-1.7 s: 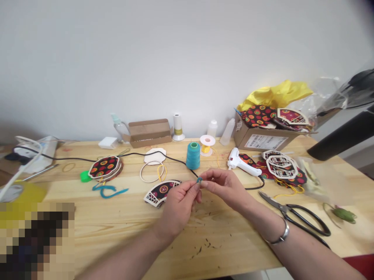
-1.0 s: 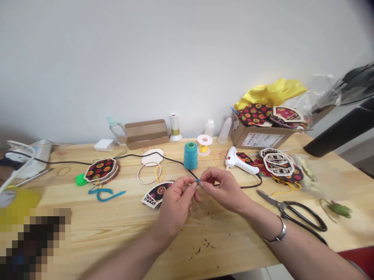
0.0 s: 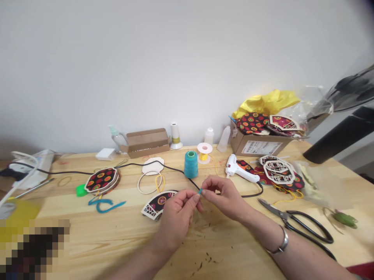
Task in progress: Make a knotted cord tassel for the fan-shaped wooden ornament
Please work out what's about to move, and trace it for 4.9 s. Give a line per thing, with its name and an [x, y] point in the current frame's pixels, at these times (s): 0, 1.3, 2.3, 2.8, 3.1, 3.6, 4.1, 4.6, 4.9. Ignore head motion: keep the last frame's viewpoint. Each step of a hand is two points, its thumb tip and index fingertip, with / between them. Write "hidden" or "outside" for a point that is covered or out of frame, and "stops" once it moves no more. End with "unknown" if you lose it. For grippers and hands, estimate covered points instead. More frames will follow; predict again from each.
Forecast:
teal thread cone: [191, 164] [178, 150] stops
small teal thread bundle: [200, 191] [215, 219] [202, 194] [200, 192] [200, 193] [201, 194] [200, 193] [203, 197] [190, 181]
yellow cord: [218, 166] [218, 166] [218, 166] [218, 167] [220, 150] [201, 170] [216, 124] [198, 199] [199, 183]
left hand: [200, 194]/[201, 206] [215, 220]/[215, 231] [201, 195]/[202, 207] [200, 194]/[200, 206] [201, 193]/[200, 206] [200, 194]/[201, 207] [200, 193]/[200, 205] [203, 196]/[202, 209] [190, 185]/[191, 192]
right hand: [203, 191]/[201, 191] [177, 148]/[184, 138] [214, 177]/[215, 181] [225, 173]/[222, 176] [222, 147]/[223, 155] [206, 171]/[206, 177] [219, 121]/[217, 127] [205, 192]/[209, 199] [212, 181]/[216, 187]

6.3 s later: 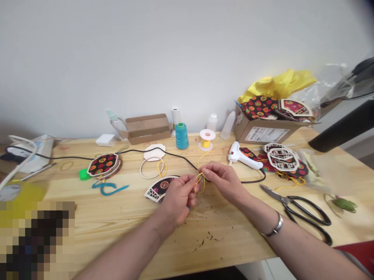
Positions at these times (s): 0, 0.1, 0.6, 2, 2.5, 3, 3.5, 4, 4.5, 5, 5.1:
yellow cord: [200, 178] [201, 178] [203, 180] [205, 181] [207, 182] [208, 184] [206, 186] [209, 187] [207, 189] [204, 185] [203, 183]
left hand: [204, 177]/[197, 183] [204, 178]/[199, 183] [206, 180]/[201, 186] [207, 179]/[201, 188] [209, 181]/[202, 191] [202, 174]/[201, 180] [209, 181]/[204, 188] [210, 184]/[206, 190] [210, 184]/[209, 189] [208, 181]/[206, 188] [207, 180]/[207, 186]
right hand: [202, 171]/[200, 174] [203, 172]/[199, 172] [204, 176]/[205, 178] [208, 168]/[210, 172] [209, 167]/[212, 173] [206, 173]/[211, 179] [204, 176]/[208, 180] [205, 176]/[208, 179] [205, 177]/[208, 181] [216, 163]/[215, 167] [226, 158]/[224, 162]

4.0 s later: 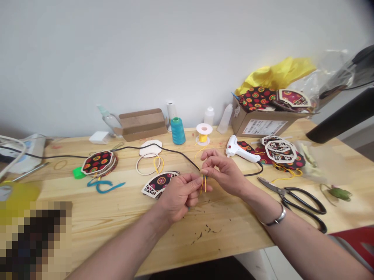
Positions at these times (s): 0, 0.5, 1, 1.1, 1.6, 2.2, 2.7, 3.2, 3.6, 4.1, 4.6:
small teal thread bundle: hidden hidden [200, 173] [198, 171] [191, 165] [190, 165] [191, 166] [192, 167] [194, 168] [194, 168] [191, 166]
yellow cord: [205, 181] [203, 183] [200, 179] [199, 178] [194, 174] [194, 175] [194, 175] stops
black-handled scissors: [292, 198] [292, 198] [292, 198] [292, 198] [292, 198] [296, 211] [243, 212] [220, 201] [219, 200] [215, 201] [216, 206]
left hand: [206, 178]/[203, 185] [206, 178]/[206, 184] [204, 176]/[203, 182] [203, 174]/[203, 181] [193, 167]/[195, 171] [194, 167]/[195, 171] [194, 167]/[195, 171] [195, 168]/[197, 171] [197, 170]/[198, 173] [194, 170]/[194, 173] [191, 167]/[190, 170]
right hand: [201, 170]/[205, 174] [201, 171]/[205, 175] [212, 157]/[211, 161] [222, 152]/[221, 156] [303, 198]/[301, 202] [304, 213]/[298, 206] [238, 214]/[242, 202] [218, 209]/[231, 200] [217, 208]/[227, 200] [214, 206]/[224, 202] [215, 213]/[230, 205]

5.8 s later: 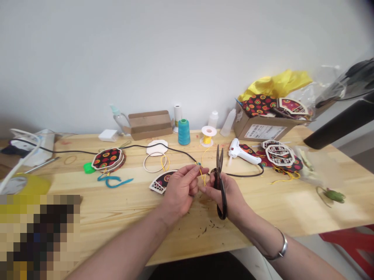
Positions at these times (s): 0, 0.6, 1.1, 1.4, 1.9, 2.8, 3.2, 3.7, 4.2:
black-handled scissors: [220, 182] [241, 193] [233, 190] [234, 190] [235, 192] [277, 181] [295, 176] stops
right hand: [199, 187]/[211, 182] [232, 197]/[244, 194] [223, 194]/[242, 193] [223, 196]/[242, 194] [223, 198]/[243, 197] [259, 158]/[263, 166] [205, 167]/[204, 169] [200, 170]/[198, 168] [199, 172]/[201, 176]

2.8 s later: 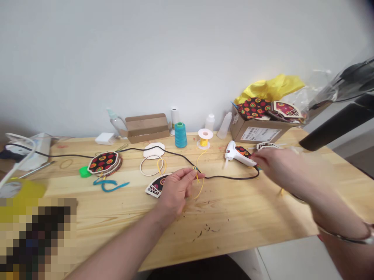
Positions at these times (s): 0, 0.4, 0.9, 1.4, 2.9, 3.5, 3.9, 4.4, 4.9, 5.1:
black-handled scissors: [271, 184] [289, 179] stops
left hand: [198, 169]/[200, 173] [196, 167]/[196, 171] [196, 168]/[195, 169] [197, 169]/[197, 169] [195, 169]/[195, 169] [196, 169]/[195, 168] [196, 170]/[197, 168] [195, 171]/[196, 168] [196, 174]/[194, 162] [196, 175]/[194, 162]
right hand: [254, 161]/[257, 169] [200, 170]/[199, 173] [196, 174]/[194, 171] [195, 176]/[197, 180] [200, 176]/[205, 184] [200, 177]/[205, 185] [201, 177]/[205, 185] [202, 176]/[205, 182] stops

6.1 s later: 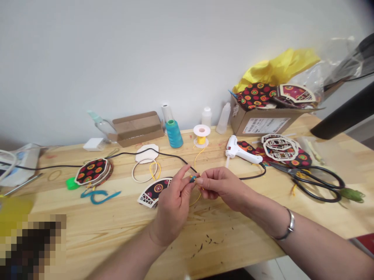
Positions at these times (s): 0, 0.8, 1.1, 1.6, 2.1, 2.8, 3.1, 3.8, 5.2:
left hand: [191, 183]/[189, 166] [190, 183]/[190, 165] [190, 181]/[190, 169] [192, 180]/[194, 174] [193, 182]/[198, 174] [194, 182]/[200, 179] [193, 179]/[197, 184] [195, 179]/[197, 188] [197, 185]/[206, 182]
right hand: [195, 180]/[203, 191] [191, 184]/[200, 188] [192, 184]/[199, 189] [194, 184]/[199, 188] [195, 182]/[199, 189] [197, 179]/[201, 189] [199, 170]/[201, 183] [196, 180]/[197, 180] [197, 181]/[201, 181]

